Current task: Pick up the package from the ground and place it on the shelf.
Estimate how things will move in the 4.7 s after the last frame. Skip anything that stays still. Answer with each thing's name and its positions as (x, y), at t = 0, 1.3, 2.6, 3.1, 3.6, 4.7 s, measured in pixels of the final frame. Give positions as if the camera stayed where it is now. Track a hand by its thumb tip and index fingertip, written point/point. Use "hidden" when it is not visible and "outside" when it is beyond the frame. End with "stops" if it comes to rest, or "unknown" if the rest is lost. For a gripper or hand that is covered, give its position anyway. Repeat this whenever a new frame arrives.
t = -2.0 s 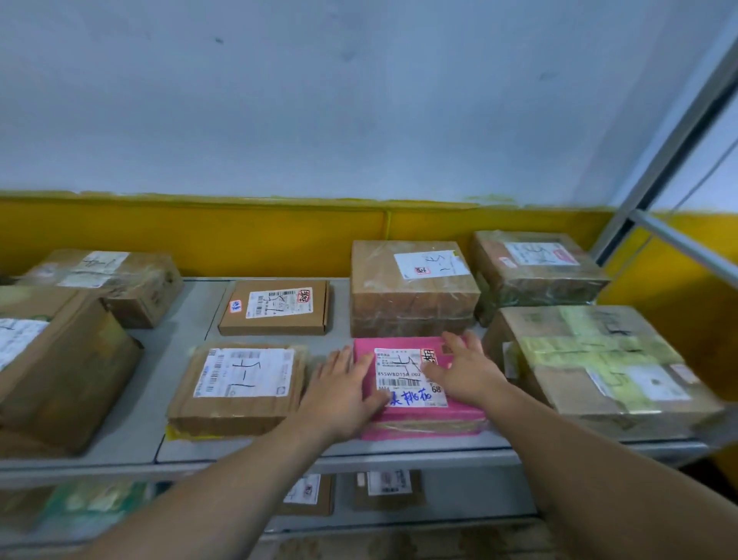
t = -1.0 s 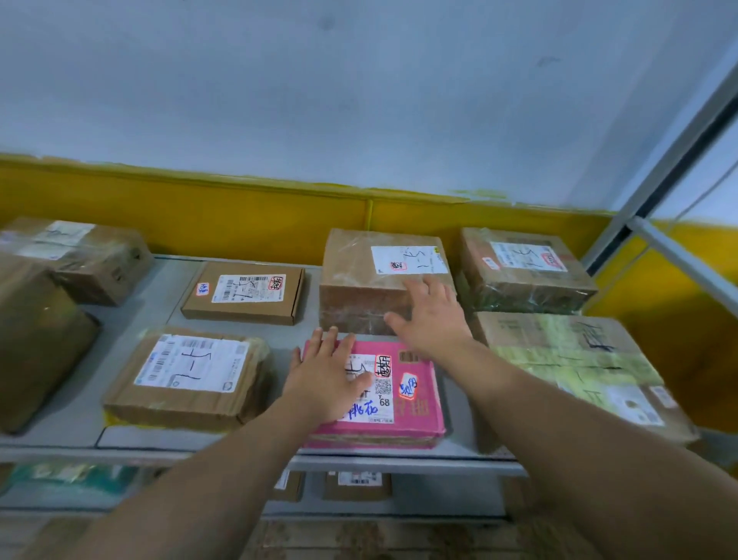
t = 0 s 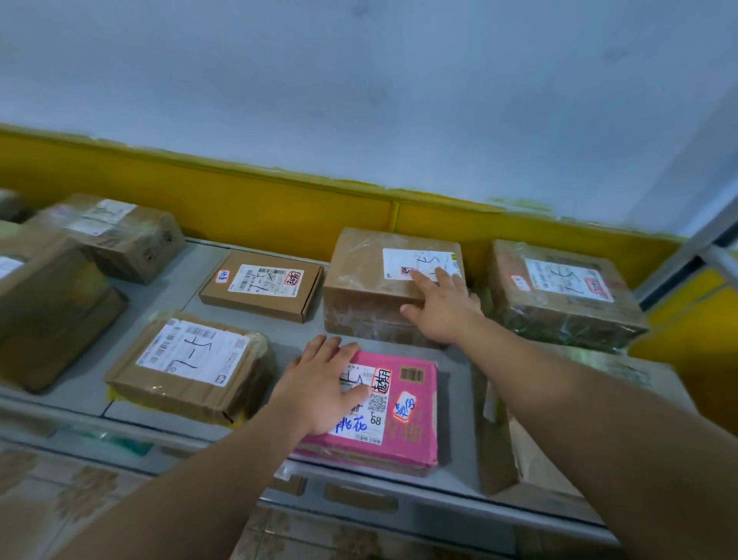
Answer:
large carton with yellow-green tape cross: (588, 421) (595, 438) (586, 430) (582, 425) (583, 428) (572, 426)
left hand: (370, 381)/(356, 334) (540, 434)/(516, 388) (552, 412)/(519, 363) (484, 378)/(448, 340) (425, 400)/(389, 355) (558, 375)/(523, 342)
right hand: (402, 302)/(414, 265) (630, 419)/(657, 390) (611, 426)/(615, 385) (571, 417)/(584, 370) (544, 424)/(556, 374) (577, 369)/(589, 338)

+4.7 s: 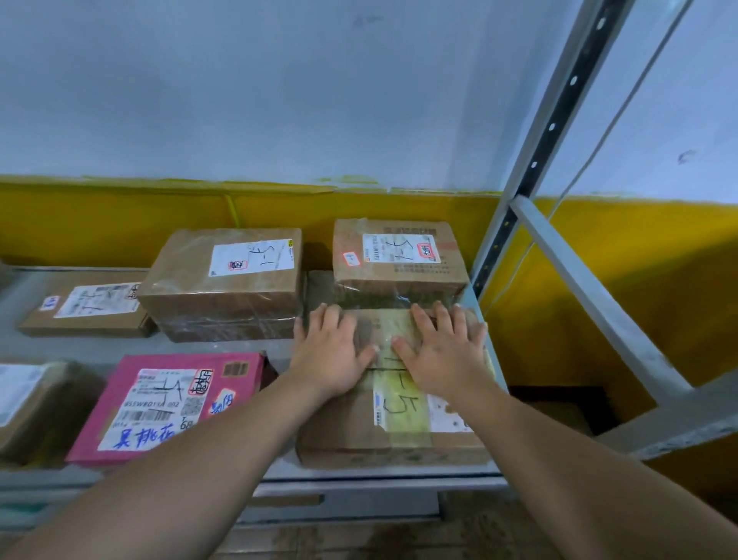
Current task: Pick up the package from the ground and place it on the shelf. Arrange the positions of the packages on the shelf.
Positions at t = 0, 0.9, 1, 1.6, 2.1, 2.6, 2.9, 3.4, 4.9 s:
flat brown mailer box with red-bordered sticker: (287, 484) (287, 484) (287, 484) (287, 484) (287, 484) (287, 484) (287, 484) (287, 484) (301, 480)
left hand: (377, 342)/(353, 315) (382, 340)/(363, 302) (382, 339)/(362, 301) (382, 340)/(363, 302) (336, 403)/(326, 355) outside/(207, 544) outside outside (235, 484)/(219, 463)
right hand: (396, 332)/(417, 300) (366, 267)/(385, 236) (368, 273)/(386, 237) (371, 260)/(381, 243) (362, 347)/(374, 323) (211, 556)/(241, 473) outside/(225, 545) outside/(270, 519) (293, 486)/(308, 455)

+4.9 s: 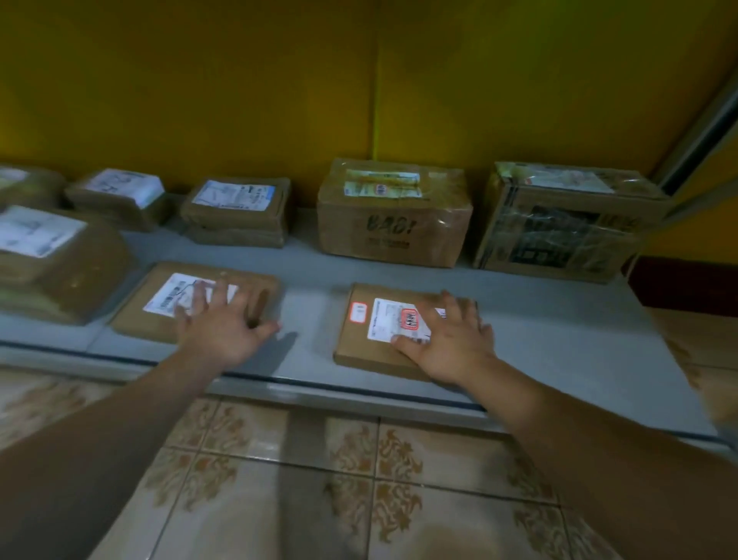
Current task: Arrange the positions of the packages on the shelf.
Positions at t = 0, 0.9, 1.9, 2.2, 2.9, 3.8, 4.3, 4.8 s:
flat brown mailer box with red-bordered sticker: (406, 331) (366, 329) (379, 336) stops
left hand: (279, 317)/(251, 281) (258, 326)/(232, 296) (271, 291)/(257, 265) (272, 291)/(257, 263) (278, 206)/(246, 184) (272, 217)/(244, 197) (274, 292)/(259, 263) (273, 290)/(259, 265)
right hand: (393, 335)/(416, 297) (352, 336)/(377, 297) (372, 220)/(384, 189) (349, 220)/(377, 187) (323, 209)/(341, 181) (323, 209)/(341, 181) (322, 209)/(342, 184) (326, 247)/(341, 212)

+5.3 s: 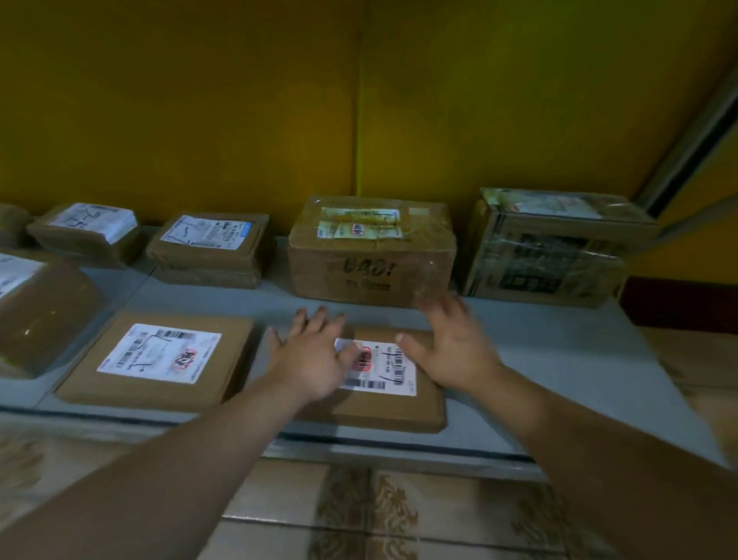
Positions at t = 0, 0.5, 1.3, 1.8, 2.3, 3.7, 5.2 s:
carton with black printed side: (556, 247) (552, 245) (555, 255) (570, 269) (572, 265) (497, 236) hidden
medium taped brown box with large white label: (40, 309) (40, 309) (40, 309) (40, 309) (40, 309) (40, 309) (78, 323)
left hand: (361, 338)/(347, 306) (385, 360)/(358, 320) (384, 359)/(357, 321) (380, 357)/(359, 319) (379, 357)/(359, 317) (105, 365)/(86, 322) outside
right hand: (395, 333)/(413, 296) (501, 227)/(536, 187) (492, 247)/(507, 200) (505, 257)/(521, 207) (504, 258)/(521, 209) (164, 255)/(198, 211) outside/(34, 248)

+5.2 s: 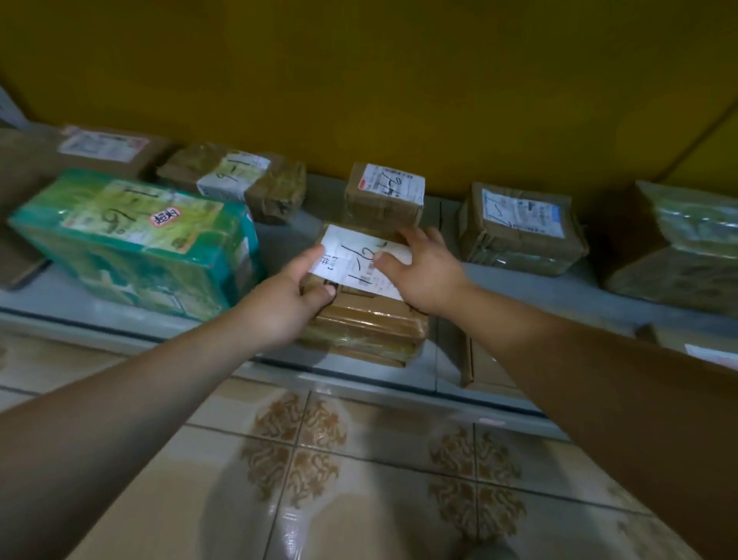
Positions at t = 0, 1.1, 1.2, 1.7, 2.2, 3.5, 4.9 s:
medium taped brown box with large white label: (363, 294) (375, 276) (376, 275) (383, 272) (362, 283) (317, 252) (188, 217)
green printed box: (141, 242) (141, 242) (141, 242) (141, 242) (152, 247) (172, 252) (190, 253)
left hand: (333, 280)/(325, 238) (380, 265)/(352, 214) (380, 264)/(351, 213) (385, 259)/(356, 211) (214, 217)/(190, 183) (209, 209)/(202, 179) (162, 205)/(178, 171)
right hand: (374, 250)/(389, 223) (381, 185)/(382, 164) (383, 188)/(384, 166) (393, 186)/(404, 163) (310, 269)/(336, 223) (293, 267)/(323, 219) (233, 174)/(261, 147)

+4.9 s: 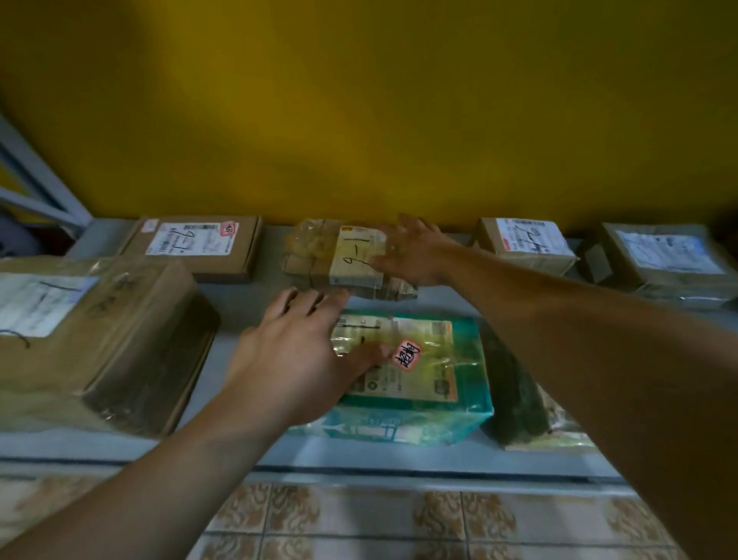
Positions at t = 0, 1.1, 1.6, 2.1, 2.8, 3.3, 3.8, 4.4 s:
small yellow-taped parcel marked 1-6: (349, 257) (365, 252) (373, 252) stops
large brown carton with pale label: (92, 344) (92, 344) (92, 344) (74, 340) (97, 357) (112, 343) (110, 345) (105, 354)
left hand: (389, 342)/(350, 281) (390, 338)/(349, 274) (199, 257)/(177, 220) (167, 331)/(123, 274) (183, 340)/(146, 285) (190, 311)/(158, 271) (189, 306)/(152, 257) (175, 299)/(148, 259)
right hand: (367, 259)/(379, 220) (388, 276)/(395, 230) (299, 329)/(324, 273) (294, 360)/(321, 291) (298, 359)/(324, 293) (293, 361)/(320, 294) (271, 335)/(312, 302) (225, 225)/(250, 211)

